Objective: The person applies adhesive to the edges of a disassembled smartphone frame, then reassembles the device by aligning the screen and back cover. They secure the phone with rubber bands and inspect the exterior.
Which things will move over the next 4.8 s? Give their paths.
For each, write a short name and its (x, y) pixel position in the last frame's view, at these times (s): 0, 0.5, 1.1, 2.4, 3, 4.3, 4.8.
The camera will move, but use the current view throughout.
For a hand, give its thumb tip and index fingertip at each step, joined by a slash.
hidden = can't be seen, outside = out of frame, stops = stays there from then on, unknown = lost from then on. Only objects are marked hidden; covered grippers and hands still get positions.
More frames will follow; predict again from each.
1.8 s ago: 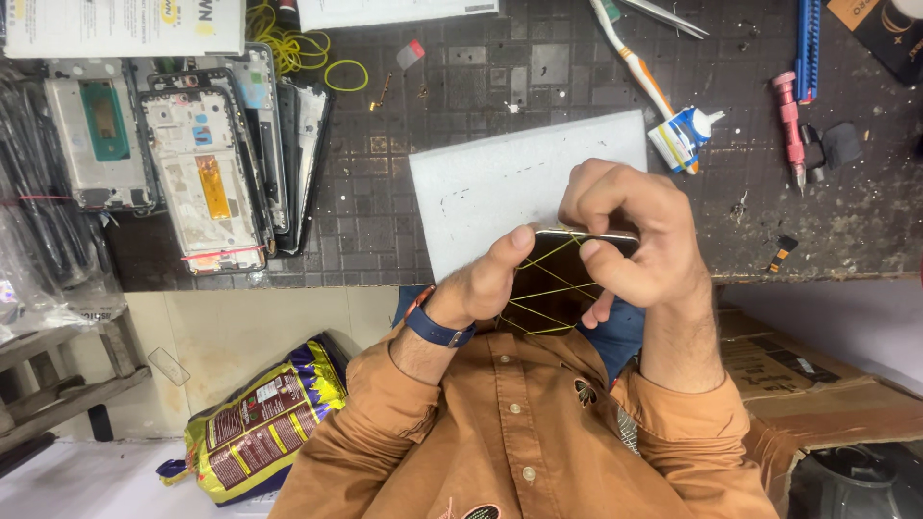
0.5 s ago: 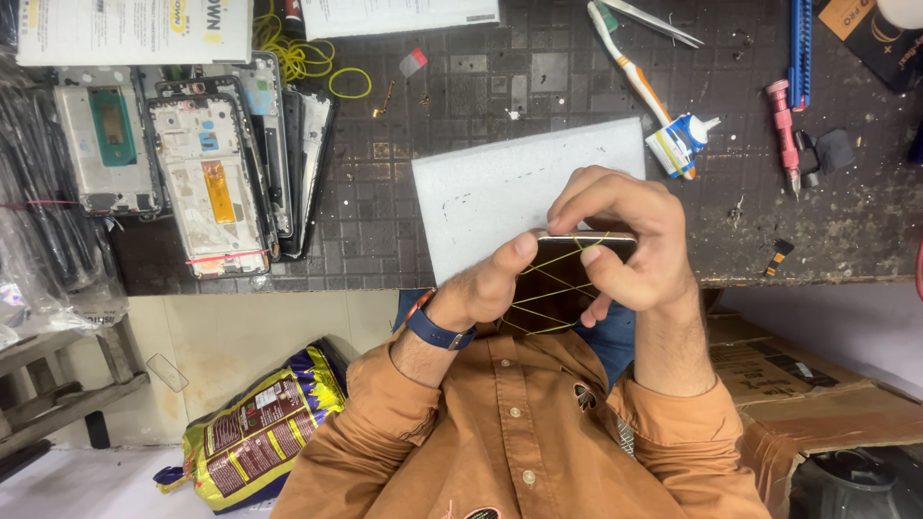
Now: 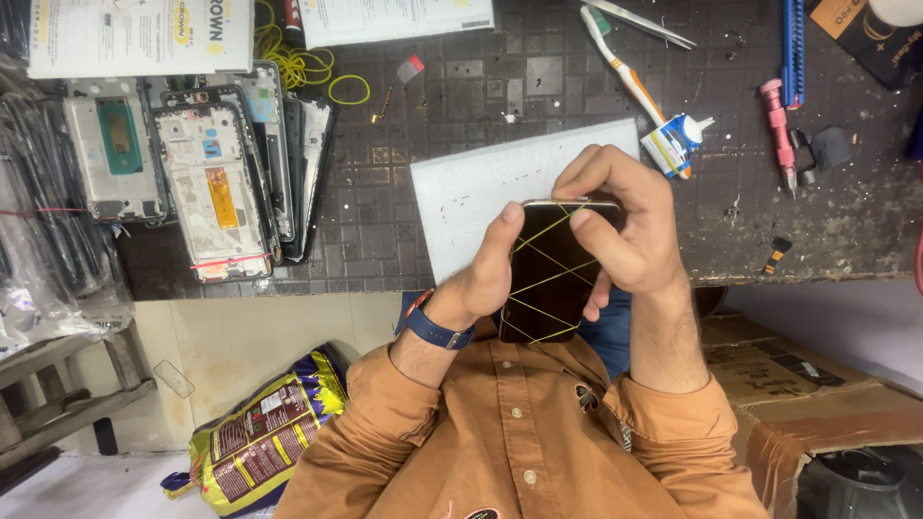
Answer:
black smartphone wrapped in yellow rubber bands: (555, 270) (536, 244) (551, 203) (614, 193) (464, 277) (574, 230) (544, 244)
left hand: (510, 196)/(597, 267) (458, 174)/(583, 204) (487, 169)/(544, 148) (543, 276)/(546, 244) (554, 263)/(558, 249) (543, 271)/(546, 237) (545, 264)/(553, 235)
right hand: (584, 216)/(576, 202) (613, 233)/(625, 216) (566, 233)/(563, 208) (612, 234)/(624, 201) (492, 316)/(481, 254) (582, 284)/(584, 211) (560, 297)/(554, 218)

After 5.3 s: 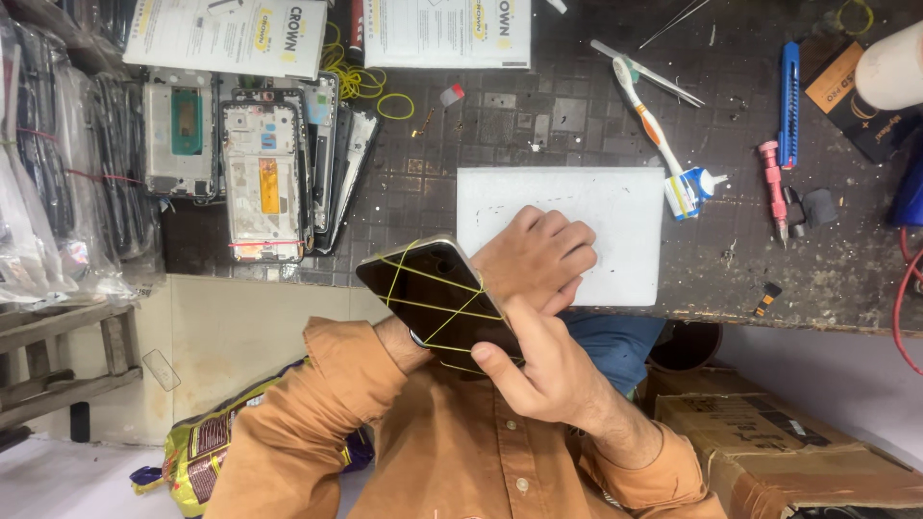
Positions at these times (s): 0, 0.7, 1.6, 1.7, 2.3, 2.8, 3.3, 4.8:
black smartphone wrapped in yellow rubber bands: (440, 304) (488, 270) (465, 267) (464, 267) (447, 278) (440, 289) (582, 233) (584, 273)
left hand: (564, 283)/(575, 262) (566, 287)/(571, 267) (577, 283)/(580, 261) (579, 281)/(580, 260) (568, 285)/(582, 262) (572, 288)/(587, 260) (555, 293)/(570, 261) (565, 296)/(607, 280)
right hand: (481, 348)/(496, 329) (504, 319)/(513, 246) (488, 313)/(491, 259) (488, 312)/(489, 268) (482, 322)/(493, 307) (479, 333)/(491, 293) (581, 281)/(591, 230) (619, 281)/(613, 272)

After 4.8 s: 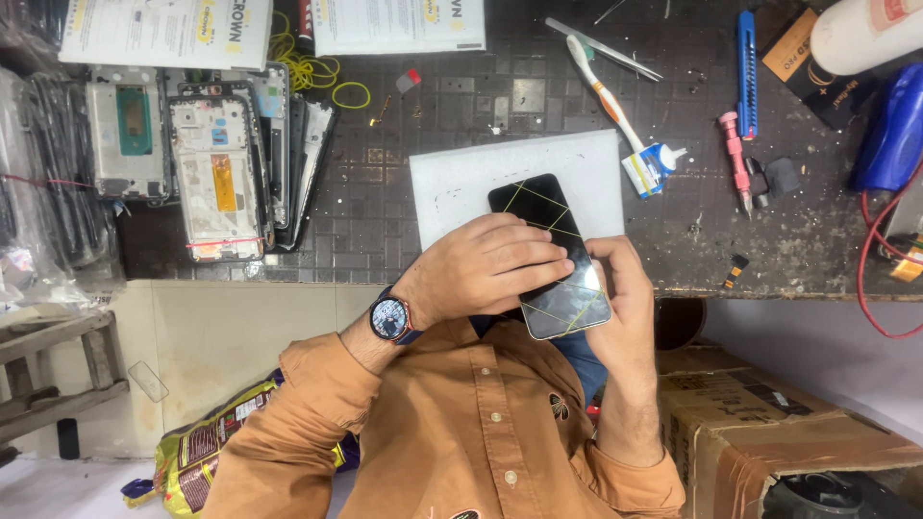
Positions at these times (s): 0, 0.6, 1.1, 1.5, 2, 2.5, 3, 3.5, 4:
black smartphone wrapped in yellow rubber bands: (549, 257) (557, 246) (531, 218) (538, 240) (541, 241) (543, 245) (544, 245) (552, 241) (556, 243)
metal tweezers: (603, 49) (603, 49) (603, 49) (638, 20) (723, 165) (695, 214) (697, 222) (681, 260) (713, 218)
left hand: (531, 281)/(569, 262) (500, 256)/(545, 220) (534, 222)/(529, 194) (553, 246)/(537, 206) (557, 251)/(539, 206) (558, 251)/(540, 208) (557, 252)/(541, 209) (556, 250)/(549, 209) (558, 255)/(550, 207)
right hand: (587, 263)/(581, 254) (577, 260)/(578, 252) (630, 86)/(627, 58) (665, 71)/(661, 50) (637, 217)/(672, 206) (606, 243)/(644, 237) (600, 243)/(639, 237) (586, 248)/(615, 235) (646, 244)/(671, 240)

